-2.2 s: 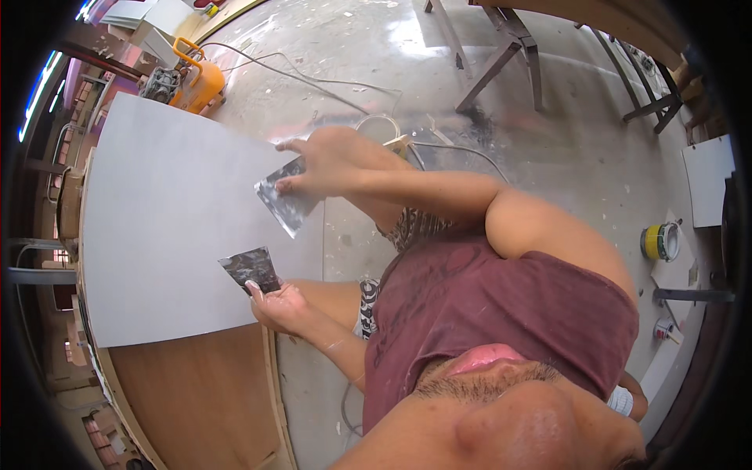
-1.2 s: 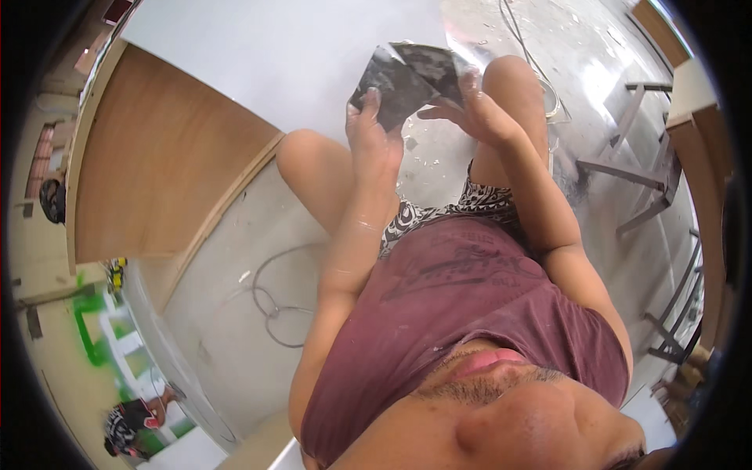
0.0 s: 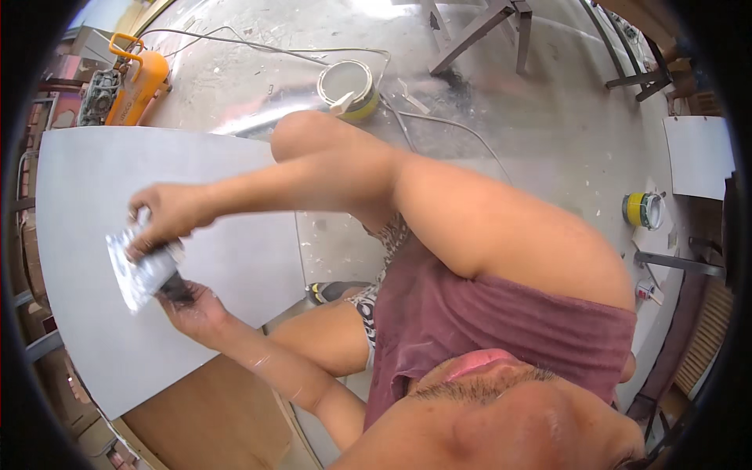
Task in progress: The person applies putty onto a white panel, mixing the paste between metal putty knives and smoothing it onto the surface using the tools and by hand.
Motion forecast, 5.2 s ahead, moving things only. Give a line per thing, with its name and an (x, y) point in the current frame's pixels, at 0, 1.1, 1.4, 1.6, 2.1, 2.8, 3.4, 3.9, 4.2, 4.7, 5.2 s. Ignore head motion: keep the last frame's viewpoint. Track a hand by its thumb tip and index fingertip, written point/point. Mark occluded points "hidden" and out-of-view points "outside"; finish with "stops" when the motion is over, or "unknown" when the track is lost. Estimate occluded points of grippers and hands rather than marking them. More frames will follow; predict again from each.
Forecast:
putty-smeared metal scraper blade: (174, 286) (182, 269) (178, 276) (179, 278) (205, 273) (198, 275) (232, 292) (223, 287) (222, 289) (206, 302) (229, 292)
metal scraper blade with dark grip edge: (141, 266) (188, 230) (182, 214) (200, 239) (207, 229) (213, 233) (213, 272) (211, 264) (209, 269) (180, 232) (201, 251)
left hand: (158, 292)/(156, 279) (176, 283)/(172, 281) (173, 293)/(170, 291) (178, 288)/(170, 283) (205, 266)/(189, 258) (191, 276)/(191, 257) (210, 293)/(209, 286) (194, 300)/(208, 283) (186, 299)/(200, 278) (198, 298)/(200, 281) (216, 276)/(229, 260)
right hand: (137, 260)/(145, 228) (195, 247)/(199, 242) (180, 222)/(191, 215) (196, 243)/(200, 227) (192, 242)/(199, 221) (201, 244)/(195, 223) (207, 279)/(197, 260) (208, 278)/(198, 258) (203, 284)/(195, 261) (162, 237)/(170, 216) (188, 263)/(193, 240)

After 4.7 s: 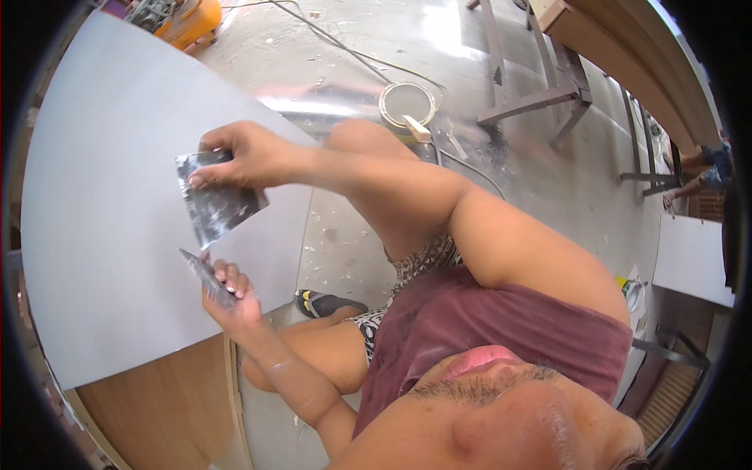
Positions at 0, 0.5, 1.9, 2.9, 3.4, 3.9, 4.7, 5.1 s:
putty-smeared metal scraper blade: (208, 278) (245, 277) (254, 247) (228, 289) (383, 195) (388, 144) (384, 134) (390, 132)
metal scraper blade with dark grip edge: (219, 195) (237, 225) (238, 196) (478, 73) (462, 99) (440, 100) hidden hidden
wooden stirring stick: (416, 128) (416, 128) (416, 128) (416, 128) (416, 128) (392, 87) (368, 80) (361, 78)
left hand: (201, 272)/(206, 253) (234, 256)/(255, 242) (211, 268)/(212, 259) (191, 267)/(204, 258) (401, 142)/(392, 117) (395, 93)/(378, 93) (370, 88)/(354, 99) (371, 88)/(361, 99)
right hand: (197, 193)/(210, 172) (218, 234)/(229, 210) (219, 178)/(229, 175) (466, 51)/(457, 25) (474, 101)/(474, 91) (443, 98)/(443, 99) (387, 116)/(388, 117) (367, 119)/(371, 118)

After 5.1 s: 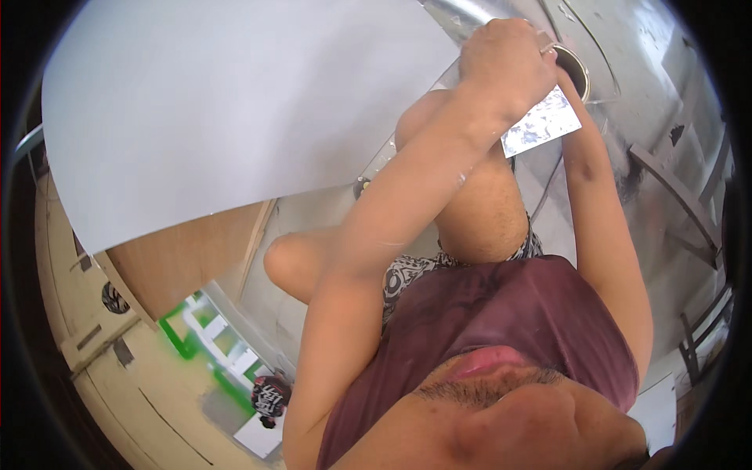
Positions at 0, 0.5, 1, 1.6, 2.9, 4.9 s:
putty-smeared metal scraper blade: (541, 121) (526, 95) (548, 75) (504, 27) (565, 36) (271, 103)
metal scraper blade with dark grip edge: hidden hidden (595, 72) (612, 43) (615, 42) hidden
wooden stirring stick: (546, 45) hidden hidden (535, 153) stops
left hand: (550, 56)/(530, 56) (528, 42)/(510, 36) (544, 39)/(509, 34) (465, 8)/(468, 4) (539, 18)/outside (253, 123)/(256, 97)
right hand: (524, 55)/(529, 55) (533, 49)/(536, 48) (590, 63)/(580, 51) (621, 58)/(616, 37) (630, 75)/(620, 51) unknown

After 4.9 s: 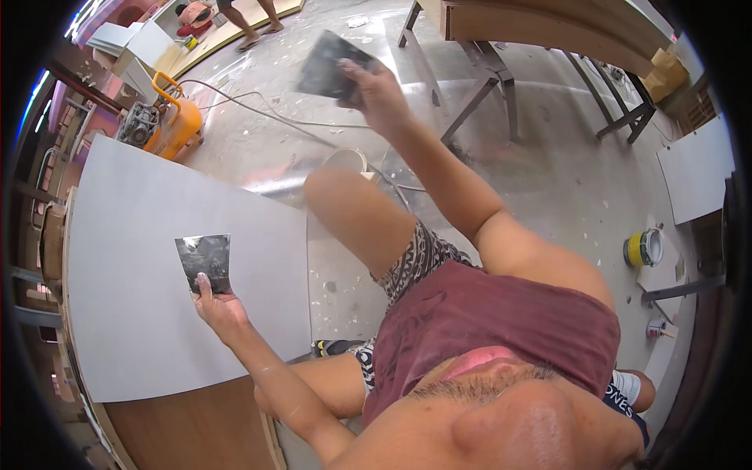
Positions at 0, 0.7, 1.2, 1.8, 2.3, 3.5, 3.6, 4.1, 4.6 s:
putty-smeared metal scraper blade: (206, 262) (208, 287) (208, 285) (242, 276) (239, 292) (242, 281) (242, 284) stops
metal scraper blade with dark grip edge: (334, 67) (180, 208) (219, 235) (213, 234) hidden hidden hidden hidden hidden
left hand: (200, 274)/(197, 264) (199, 297)/(198, 287) (205, 299)/(202, 292) (230, 291)/(221, 280) (230, 307)/(228, 297) (231, 295)/(229, 284) (231, 299)/(229, 288) (231, 300)/(229, 289) (229, 309)/(226, 296)
right hand: (343, 65)/(343, 62) (176, 200)/(172, 184) (214, 233)/(210, 220) (204, 229)/(201, 219) (94, 145)/(83, 162) (90, 145)/(79, 164) (93, 147)/(81, 167) (132, 166)/(114, 185) (118, 158)/(100, 179)

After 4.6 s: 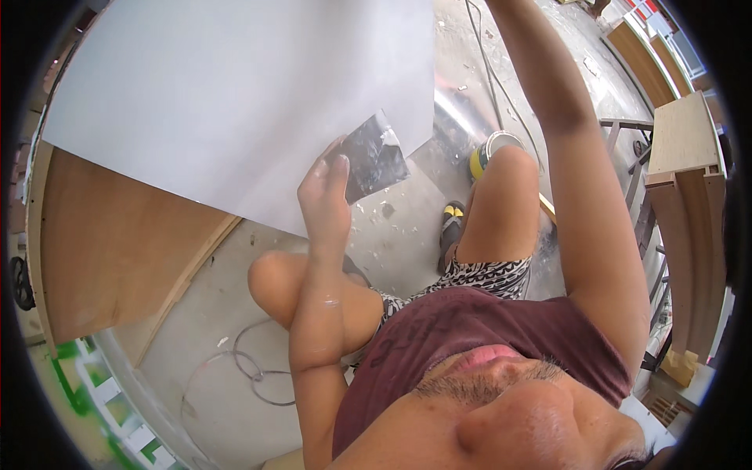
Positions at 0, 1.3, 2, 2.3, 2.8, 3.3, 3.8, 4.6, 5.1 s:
putty-smeared metal scraper blade: (372, 156) (347, 166) (349, 166) (354, 163) (350, 171) (349, 174) (349, 168) (346, 170) (341, 179)
metal scraper blade with dark grip edge: hidden hidden (418, 58) (418, 60) (417, 64) (417, 67) (442, 81) (442, 61) hidden
left hand: (338, 159)/(343, 142) (322, 164)/(330, 154) (319, 170)/(323, 154) (321, 167)/(326, 153) (316, 173)/(322, 160) (314, 180)/(321, 164) (317, 169)/(327, 159) (310, 173)/(321, 168) (306, 183)/(315, 174)
right hand: outside outside (430, 58)/(410, 46) outside outside (433, 74)/(410, 64) (440, 75)/(445, 73) (446, 50)/(449, 49) outside

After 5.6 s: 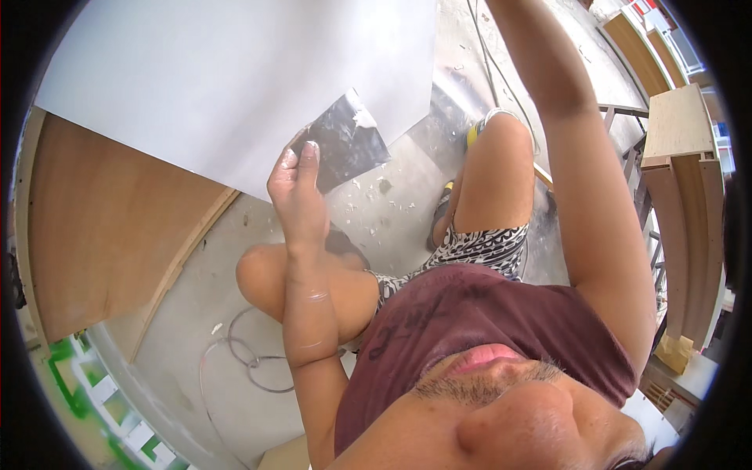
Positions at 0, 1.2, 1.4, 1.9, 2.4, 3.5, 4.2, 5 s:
putty-smeared metal scraper blade: (345, 141) (289, 130) (222, 152) (282, 212) (309, 196) (340, 155) (316, 156) (311, 168)
metal scraper blade with dark grip edge: hidden (366, 158) (404, 152) (433, 129) (430, 130) (373, 110) hidden hidden
left hand: (307, 144)/(316, 134) (269, 138)/(265, 134) (206, 171)/(203, 153) (257, 237)/(255, 222) (285, 219)/(282, 206) (326, 156)/(321, 137) (287, 169)/(290, 160) (281, 181)/(286, 170)
right hand: outside (367, 153)/(358, 147) (403, 150)/(397, 138) (436, 128)/(436, 112) (436, 126)/(431, 111) (372, 104)/(366, 87) unknown

